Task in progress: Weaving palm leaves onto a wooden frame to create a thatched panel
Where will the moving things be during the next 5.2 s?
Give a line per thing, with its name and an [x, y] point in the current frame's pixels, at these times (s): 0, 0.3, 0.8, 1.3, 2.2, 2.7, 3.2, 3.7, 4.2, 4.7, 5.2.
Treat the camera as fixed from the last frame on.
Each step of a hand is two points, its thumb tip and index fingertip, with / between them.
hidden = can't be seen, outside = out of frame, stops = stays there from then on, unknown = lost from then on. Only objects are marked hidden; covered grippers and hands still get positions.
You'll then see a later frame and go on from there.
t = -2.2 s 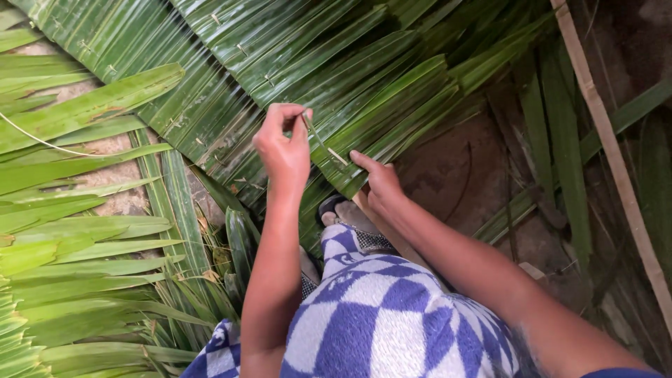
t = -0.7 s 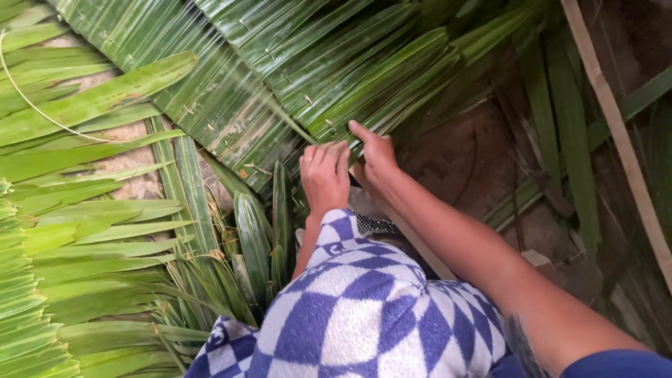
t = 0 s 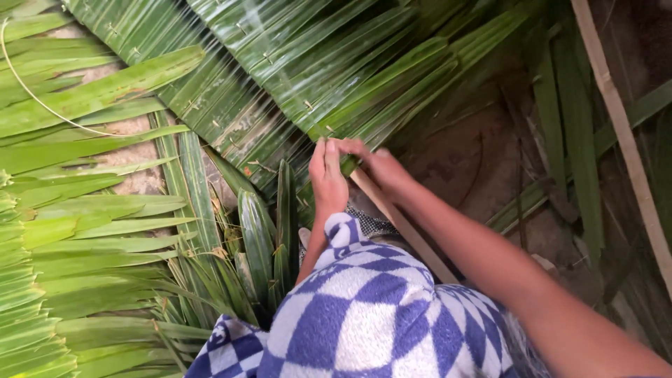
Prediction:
thatched palm panel on wooden slat: [336, 61] [337, 59] [338, 61] [311, 43] [306, 46] [313, 3] outside outside [348, 19] [341, 25] [338, 36]
thin green stitching strip: [334, 147] [326, 107] [345, 127] [305, 137] [238, 154] [238, 154] [238, 154] [238, 154] [268, 116] [341, 115] [296, 61]
left hand: [332, 143]/[351, 155] [343, 159]/[353, 178] [361, 176]/[362, 183] [293, 124]/[285, 128] [293, 118]/[291, 125] [349, 128]/[347, 110] [356, 100]/[346, 86] [351, 145]/[341, 126] [330, 127]/[357, 132] [341, 130]/[357, 153] [326, 134]/[305, 114]
right hand: [359, 142]/[361, 164] [357, 150]/[359, 173] [357, 152]/[357, 177] [369, 101]/[373, 83] [345, 89]/[334, 49] [494, 284]/[491, 264] [479, 289]/[474, 286] [396, 182]/[397, 184] [364, 135]/[355, 158] [354, 141]/[350, 165] [362, 124]/[360, 138]

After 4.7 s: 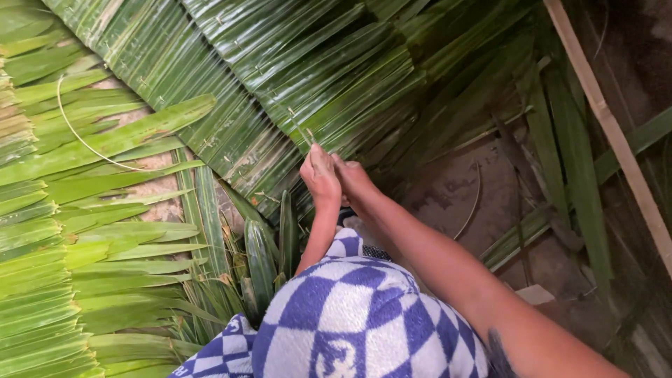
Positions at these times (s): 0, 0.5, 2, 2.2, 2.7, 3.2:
thatched palm panel on wooden slat: [310, 63] [311, 72] [306, 72] [306, 73] [305, 73] outside
thin green stitching strip: [302, 130] [236, 86] stops
left hand: [316, 146]/[331, 166] [301, 149]/[286, 133] [325, 157]/[317, 150] [324, 155]/[318, 150] [320, 155]/[318, 154] [101, 231]/[75, 212]
right hand: [334, 158]/[332, 179] [341, 143]/[341, 156] [357, 142]/[362, 147] [359, 143]/[363, 147] [352, 138]/[361, 139] [415, 191]/[406, 190]

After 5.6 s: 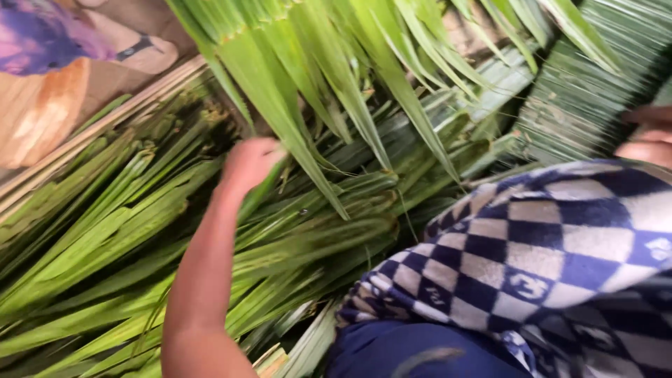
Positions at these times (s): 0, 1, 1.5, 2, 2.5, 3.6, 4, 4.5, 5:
thatched palm panel on wooden slat: [656, 68] [656, 68] [656, 68] [656, 68] [656, 68] [656, 68] [656, 68] outside outside
long green palm leaf: [257, 194] [456, 250] [460, 249] [486, 240] outside [585, 267] [595, 272] [587, 265] [621, 270]
long green palm leaf: hidden [440, 168] [447, 232] [467, 228] outside [591, 258] [603, 264] [593, 257] [627, 262]
left hand: [278, 156]/[275, 155] [404, 223]/[392, 206] [429, 242]/[428, 234] [443, 256]/[437, 251] [628, 247]/[613, 236] [595, 266]/[577, 243] [600, 270]/[580, 242] [626, 273]/[618, 246] [666, 307]/[635, 262]
right hand: [623, 151]/[616, 148] [537, 191]/[522, 181] [551, 191]/[530, 185] [568, 177]/[558, 171] outside [626, 291]/[618, 300] [620, 279]/[607, 279] [617, 266]/[600, 266] [627, 262]/[611, 261]

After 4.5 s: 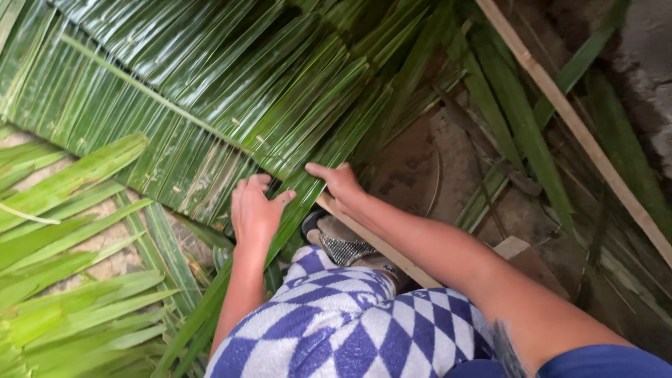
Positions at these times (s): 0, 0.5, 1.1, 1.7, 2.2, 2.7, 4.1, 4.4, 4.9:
thatched palm panel on wooden slat: [252, 68] [234, 103] [249, 111] [233, 108] [238, 122] [235, 124] [235, 123] [232, 119] [232, 107]
long green palm leaf: [307, 191] [292, 194] [342, 153] [339, 148] [336, 139] [333, 137] [333, 132] stops
long green palm leaf: [298, 184] [283, 188] [331, 143] [326, 137] [326, 132] [322, 130] [320, 125] stops
left hand: [292, 196]/[271, 186] [307, 203]/[272, 199] [293, 180]/[288, 178] [287, 183]/[283, 179] [295, 195]/[297, 204] [287, 193]/[290, 202] [276, 163]/[276, 163] [281, 164]/[281, 163] [285, 163]/[283, 160]
right hand: [306, 168]/[316, 166] [296, 168]/[306, 164] [323, 195]/[334, 204] [366, 110]/[376, 113] [296, 167]/[306, 166] [297, 163]/[306, 167] [293, 154]/[315, 162] [302, 150]/[314, 165] [285, 162]/[302, 151]

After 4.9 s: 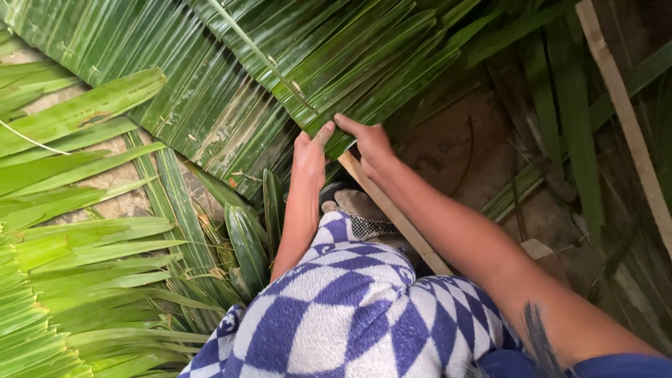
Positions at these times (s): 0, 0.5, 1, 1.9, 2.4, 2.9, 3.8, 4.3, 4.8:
thatched palm panel on wooden slat: [320, 40] [325, 33] [325, 35] [317, 3] [329, 17] [330, 17] [319, 19] [319, 18] [316, 14]
thin green stitching strip: [252, 46] [252, 46] [252, 46] [252, 46] [252, 46] [206, 17] [310, 122] [342, 109] [338, 103]
long green palm leaf: [394, 92] [396, 89] [396, 89] [410, 80] [412, 87] [410, 87] [396, 84] [396, 79] [394, 71]
long green palm leaf: [381, 82] [385, 78] [386, 78] [399, 67] [401, 75] [399, 74] [386, 72] [385, 67] [383, 60]
left hand: [333, 123]/[329, 121] [331, 115]/[326, 114] [319, 117]/[315, 112] outside outside outside [329, 116]/[320, 117] [334, 118]/[325, 114] [330, 112]/[319, 111]
right hand: [335, 122]/[351, 113] [333, 113]/[345, 113] [337, 116]/[352, 116] [357, 119]/[354, 120] [356, 118]/[353, 121] [354, 119]/[353, 122] [344, 110]/[358, 113] [342, 112]/[352, 109] [341, 106]/[349, 105]

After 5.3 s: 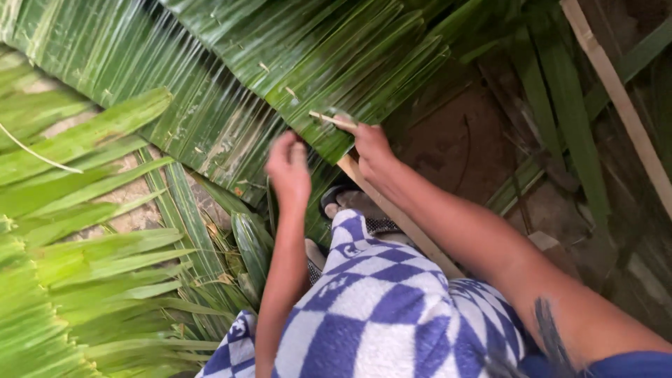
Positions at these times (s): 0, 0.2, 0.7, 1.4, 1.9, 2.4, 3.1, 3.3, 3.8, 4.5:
thatched palm panel on wooden slat: [310, 40] [307, 43] [306, 46] [310, 51] [307, 52] [310, 54] [307, 57] [307, 57] [315, 49] [318, 39]
thin green stitching strip: [334, 121] [332, 121] [330, 125] [329, 128] [327, 131] [325, 129] [314, 139] [312, 140] [309, 140] [294, 127]
left hand: [304, 145]/[300, 139] [322, 141]/[321, 131] [314, 150]/[318, 141] [325, 145]/[328, 140] [330, 149]/[330, 147] [333, 148]/[335, 137] [332, 154]/[333, 159] [332, 149]/[332, 146] [341, 151]/[338, 148] [263, 114]/[264, 102]
right hand: [334, 120]/[340, 117] [332, 122]/[338, 122] [336, 122]/[342, 123] [338, 122]/[352, 123] [333, 127]/[348, 123] [336, 125]/[352, 124] [335, 128]/[352, 125] [336, 127]/[352, 124] [343, 129]/[353, 127] [347, 127]/[357, 128]

